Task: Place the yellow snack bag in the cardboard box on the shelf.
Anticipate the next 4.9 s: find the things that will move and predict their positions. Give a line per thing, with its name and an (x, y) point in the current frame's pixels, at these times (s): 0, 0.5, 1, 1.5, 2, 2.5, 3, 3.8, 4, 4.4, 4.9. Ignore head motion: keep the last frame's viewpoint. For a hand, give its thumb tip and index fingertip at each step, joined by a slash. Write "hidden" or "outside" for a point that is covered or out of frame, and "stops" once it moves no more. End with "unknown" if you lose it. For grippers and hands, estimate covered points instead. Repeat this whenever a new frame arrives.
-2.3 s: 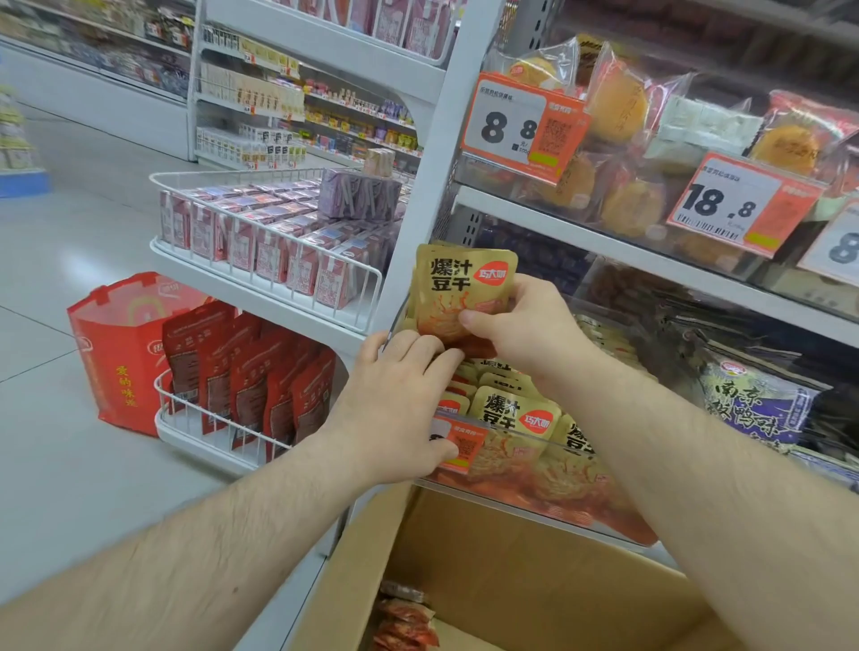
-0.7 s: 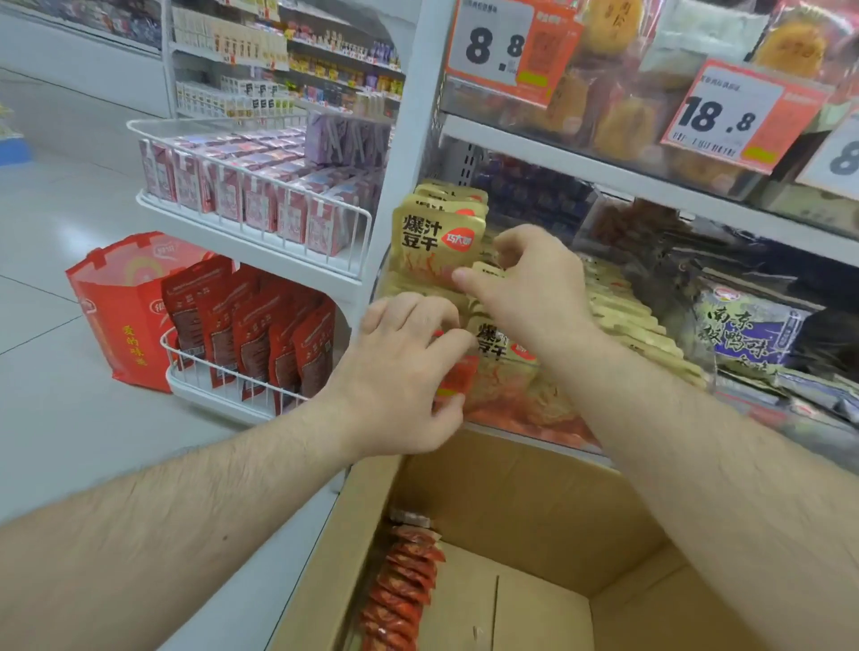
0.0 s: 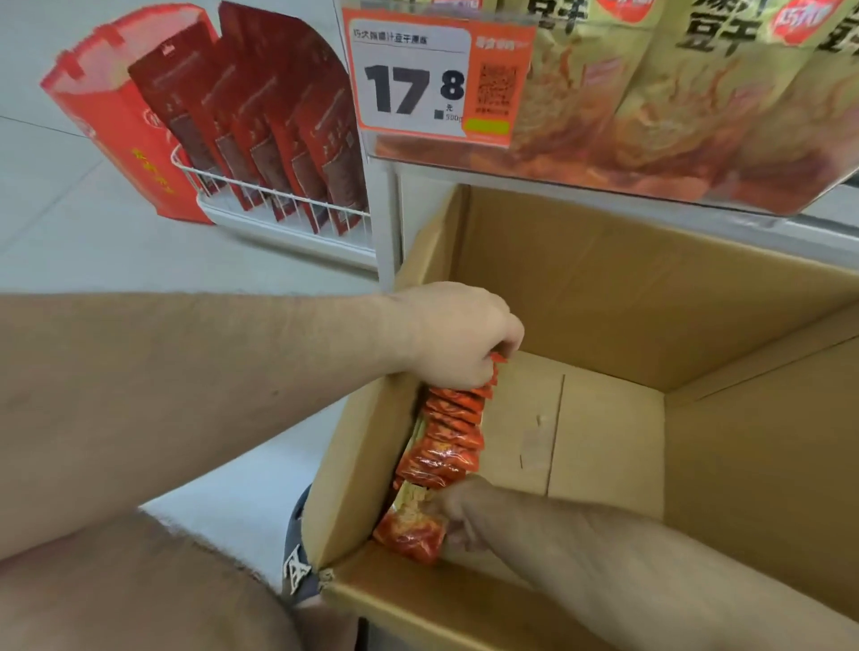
yellow snack bag: hidden (505, 423) (452, 344) (452, 347) (466, 327) (479, 295) (531, 218) outside outside outside outside
yellow snack bag: hidden hidden hidden hidden (559, 298) (509, 262) (550, 202) outside outside outside outside
left hand: (492, 355)/(509, 353) (527, 357)/(485, 297) (462, 307)/(493, 264) (461, 305)/(486, 273) (473, 274)/(495, 269) (508, 260)/(501, 144) (541, 198)/outside (452, 84)/outside (453, 81)/outside (452, 72)/outside (450, 69)/outside

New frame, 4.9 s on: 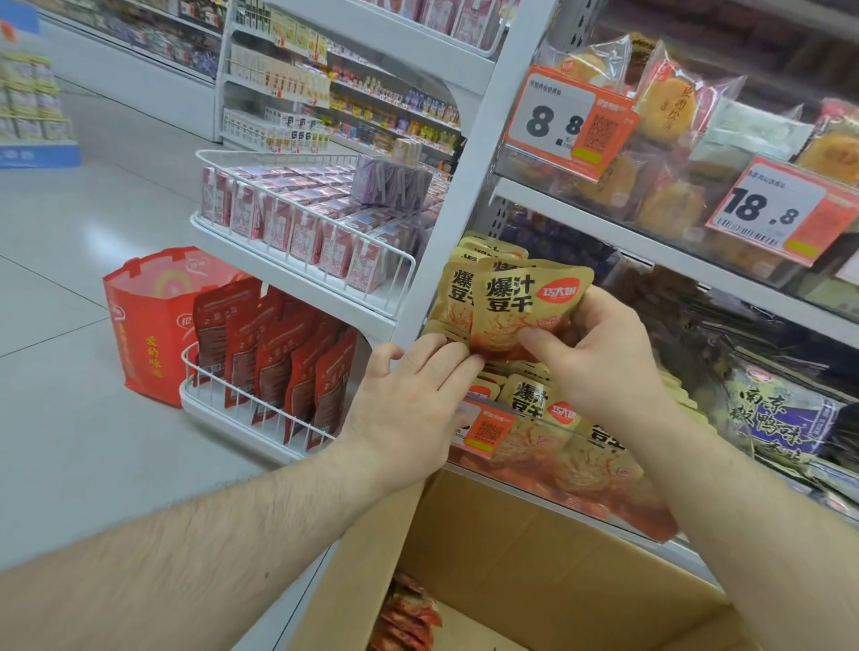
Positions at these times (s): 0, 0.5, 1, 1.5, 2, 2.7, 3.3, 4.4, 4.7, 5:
yellow snack bag: (523, 306) (485, 301) (481, 301) (481, 309) (484, 324) hidden hidden hidden hidden hidden
yellow snack bag: (526, 310) (485, 304) (479, 308) (479, 314) stops
yellow snack bag: hidden hidden hidden hidden hidden (414, 613) (456, 560) (459, 592) (572, 610) (606, 580)
yellow snack bag: hidden hidden hidden hidden hidden hidden hidden (566, 629) (599, 608) (613, 569)
left hand: (462, 410)/(470, 354) (461, 407)/(469, 354) (461, 411)/(467, 360) (460, 415)/(466, 360) (445, 508)/(466, 498) (428, 565)/(440, 573) (475, 562)/(440, 491) (465, 602)/(471, 491) (565, 623)/(570, 503) (612, 592)/(590, 459)
right hand: (518, 327)/(523, 300) (477, 322)/(484, 301) (461, 334)/(478, 332) (480, 304)/(488, 306) (527, 441)/(542, 436) (425, 601)/(418, 627) (465, 582)/(440, 581) outside/(568, 650) (616, 650)/outside (633, 603)/(655, 588)

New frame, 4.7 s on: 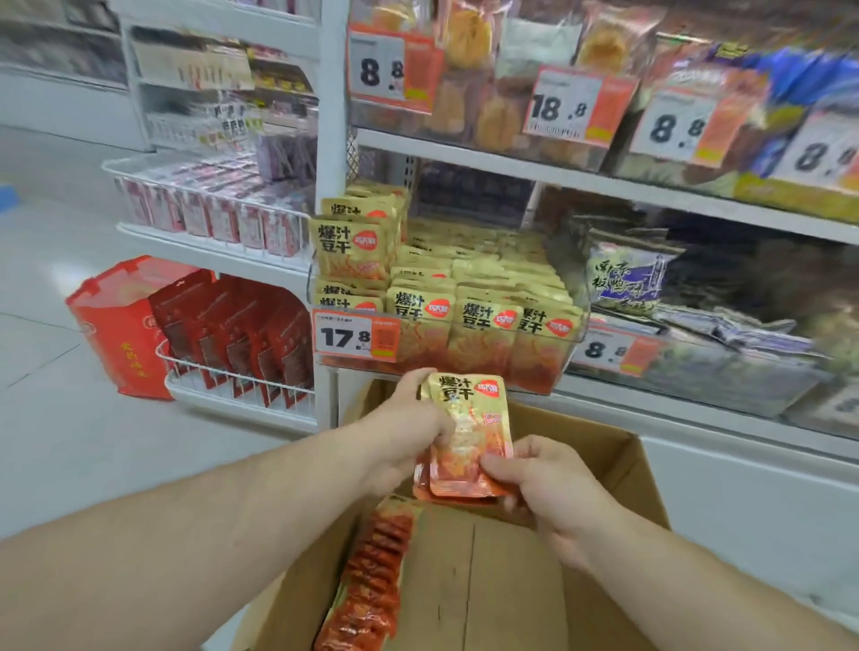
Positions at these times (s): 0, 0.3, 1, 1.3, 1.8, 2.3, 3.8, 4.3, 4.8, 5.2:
yellow snack bag: (450, 440) (465, 412) (499, 379) (549, 235) (527, 199) (486, 193) (431, 212) (438, 200) hidden hidden
yellow snack bag: (468, 435) (468, 404) (507, 384) (551, 250) (535, 216) (493, 208) (436, 221) stops
left hand: (442, 448)/(450, 374) (469, 419)/(451, 336) (514, 374)/(486, 294) (490, 233)/(498, 216) (483, 256)/(456, 235) (484, 262)/(452, 243) (481, 262)/(454, 244) (479, 315)/(487, 298) (409, 436)/(413, 435) (401, 442)/(402, 440)
right hand: (478, 457)/(492, 461) (475, 418)/(501, 410) (505, 391)/(498, 374) (547, 268)/(542, 258) (525, 225)/(530, 207) (485, 216)/(489, 199) (430, 224)/(444, 216) (483, 277)/(486, 284) (416, 508)/(428, 519) (399, 522)/(411, 532)

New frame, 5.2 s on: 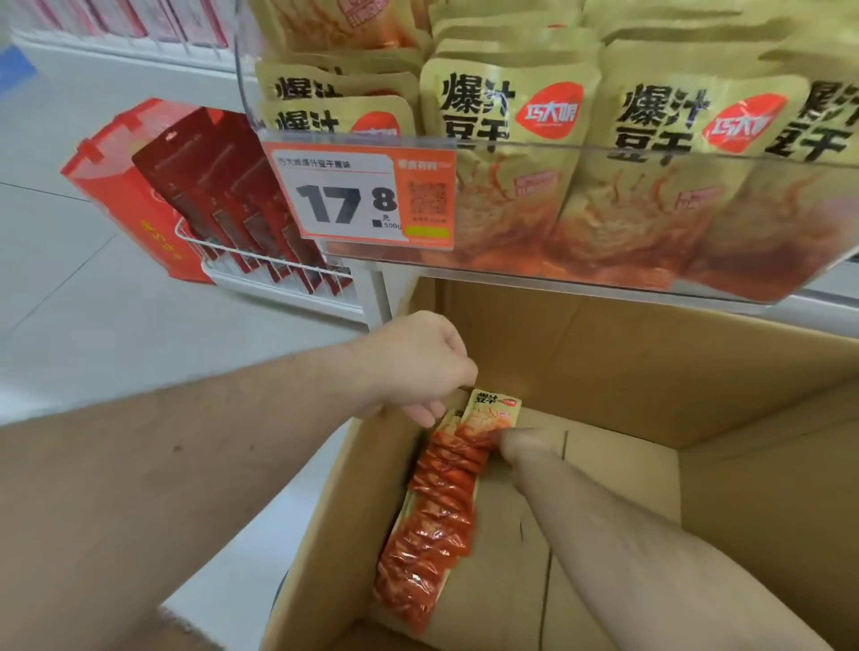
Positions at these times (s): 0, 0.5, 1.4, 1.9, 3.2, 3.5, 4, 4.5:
yellow snack bag: (489, 419) (453, 397) (423, 395) (529, 488) outside outside outside outside
yellow snack bag: hidden hidden (527, 426) (523, 433) outside outside outside outside
left hand: (470, 371)/(471, 367) (461, 394)/(450, 366) (420, 391)/(443, 358) (477, 446)/(549, 416) (598, 98)/(623, 74) outside (696, 1)/outside (677, 9)/outside
right hand: (473, 433)/(488, 442) (478, 405)/(459, 406) (531, 447)/(520, 427) (528, 444)/(552, 457) outside outside outside outside

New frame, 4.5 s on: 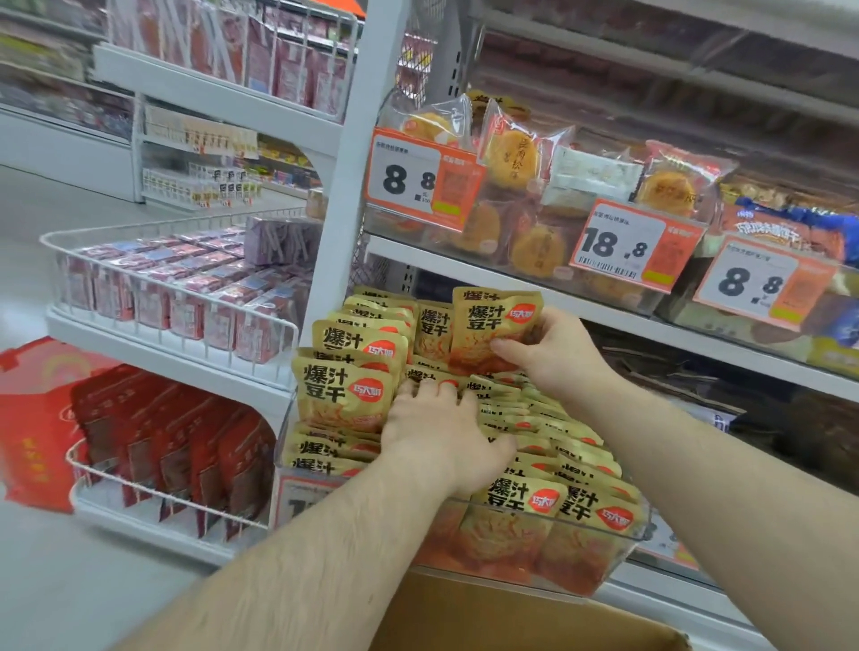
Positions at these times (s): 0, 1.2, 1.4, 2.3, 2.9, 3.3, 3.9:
yellow snack bag: (491, 330) (449, 345) (448, 345) (438, 347) stops
yellow snack bag: (491, 323) (448, 339) (449, 338) (459, 352) hidden hidden hidden
left hand: (511, 432)/(466, 382) (509, 430)/(466, 381) (507, 428)/(467, 380) (514, 457)/(500, 470) outside outside/(370, 649) outside/(353, 608)
right hand: (490, 341)/(488, 326) (447, 352)/(459, 337) (446, 352)/(456, 348) (506, 398)/(508, 399) outside outside outside

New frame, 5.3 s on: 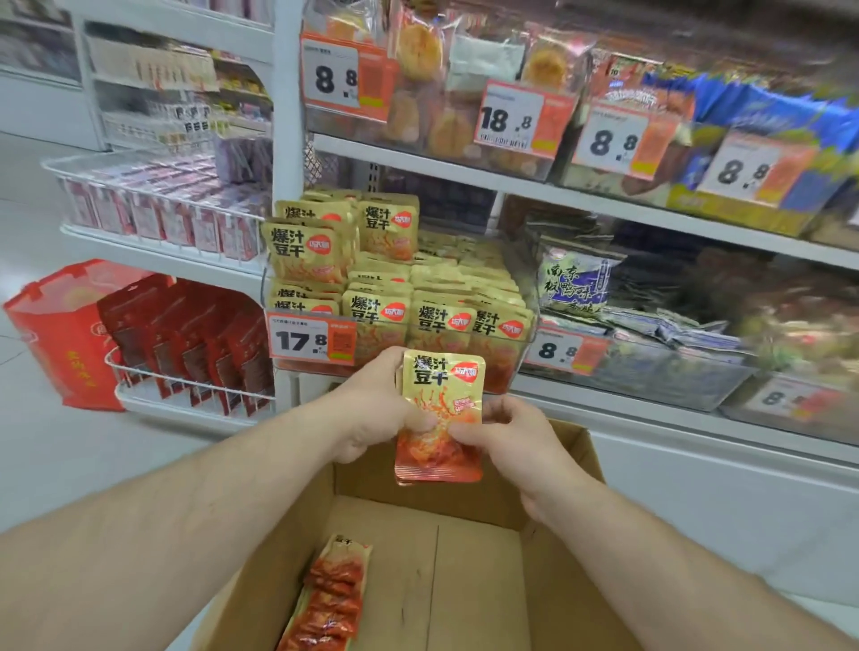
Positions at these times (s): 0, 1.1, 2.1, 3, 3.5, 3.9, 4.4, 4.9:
yellow snack bag: (440, 416) (457, 340) (425, 204) (380, 223) (384, 231) (384, 232) (383, 236) hidden
left hand: (435, 427)/(431, 371) (437, 354)/(429, 276) (434, 289)/(408, 268) (431, 286)/(405, 270) (429, 286)/(403, 270) (431, 285)/(407, 272) (361, 431)/(366, 427) (349, 449)/(352, 449)
right hand: (446, 424)/(463, 411) (466, 348)/(460, 338) (433, 224)/(430, 205) (383, 242)/(386, 230) (386, 255)/(389, 251) (384, 254)/(401, 256) (386, 463)/(381, 471) (336, 563)/(354, 574)

